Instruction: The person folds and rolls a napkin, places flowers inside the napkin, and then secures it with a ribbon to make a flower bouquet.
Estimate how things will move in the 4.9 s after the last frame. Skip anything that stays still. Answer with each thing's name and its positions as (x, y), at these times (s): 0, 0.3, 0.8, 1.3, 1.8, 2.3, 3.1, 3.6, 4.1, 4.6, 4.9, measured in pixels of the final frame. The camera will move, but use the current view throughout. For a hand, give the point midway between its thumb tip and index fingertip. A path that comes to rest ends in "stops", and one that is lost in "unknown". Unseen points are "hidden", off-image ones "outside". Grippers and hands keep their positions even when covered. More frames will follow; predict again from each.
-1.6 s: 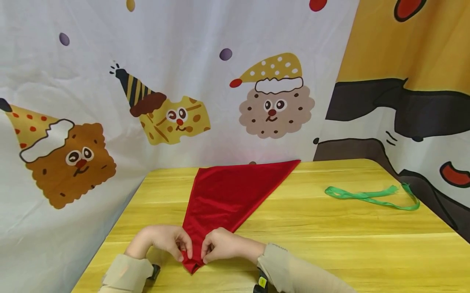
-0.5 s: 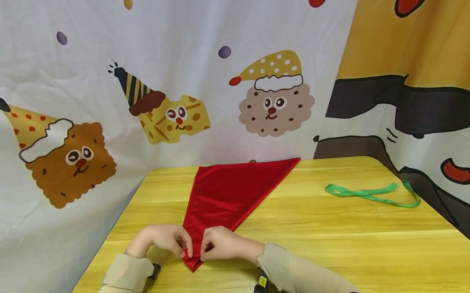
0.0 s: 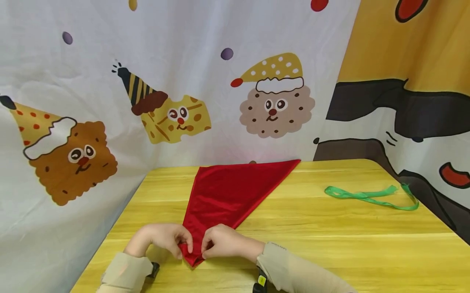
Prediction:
left hand: (185, 257) (182, 258) (185, 255) (185, 252) (197, 243) (205, 236) (212, 236) (213, 235) (209, 232) (207, 229) (203, 227)
right hand: (204, 257) (205, 258) (205, 258) (205, 259) (209, 249) (212, 234) (216, 239) (218, 246) (217, 247) (218, 243) (221, 243)

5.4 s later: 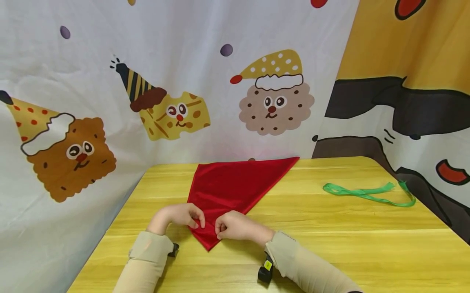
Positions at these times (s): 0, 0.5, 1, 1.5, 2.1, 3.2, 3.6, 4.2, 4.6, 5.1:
left hand: (199, 229) (199, 231) (199, 233) (196, 232) (202, 225) (215, 211) (216, 207) (221, 228) stops
right hand: (219, 238) (219, 237) (220, 236) (221, 236) (220, 235) (221, 223) (224, 222) (228, 220) (230, 221) (231, 223)

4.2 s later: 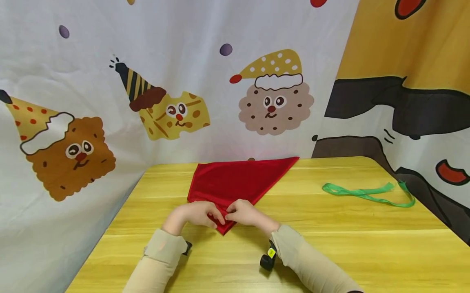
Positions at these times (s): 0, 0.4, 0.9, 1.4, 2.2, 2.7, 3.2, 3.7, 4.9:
left hand: (220, 227) (221, 230) (221, 229) (218, 224) (214, 223) (216, 220) (222, 209) (224, 201) (231, 219)
right hand: (227, 220) (229, 221) (230, 223) (230, 223) (226, 231) (227, 225) (232, 214) (238, 208) (247, 211)

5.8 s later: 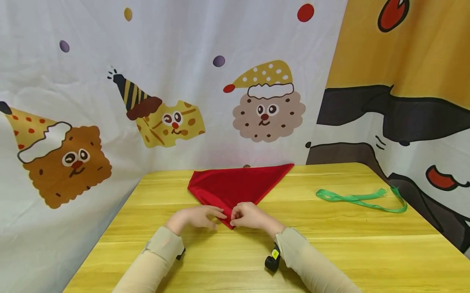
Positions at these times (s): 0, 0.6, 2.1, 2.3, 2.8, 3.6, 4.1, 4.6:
left hand: (222, 224) (222, 223) (229, 211) (229, 211) (235, 203) (235, 211) (236, 215) (236, 216)
right hand: (232, 225) (232, 227) (238, 214) (237, 216) (242, 209) (249, 208) (251, 209) (245, 213)

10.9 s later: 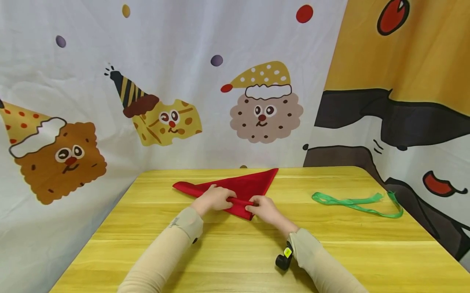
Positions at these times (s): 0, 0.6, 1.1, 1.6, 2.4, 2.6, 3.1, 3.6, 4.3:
left hand: (235, 203) (239, 202) (238, 206) (238, 208) stops
right hand: (248, 209) (251, 206) (254, 212) (253, 214) (250, 211) (247, 217) (248, 219) (254, 213) (254, 209)

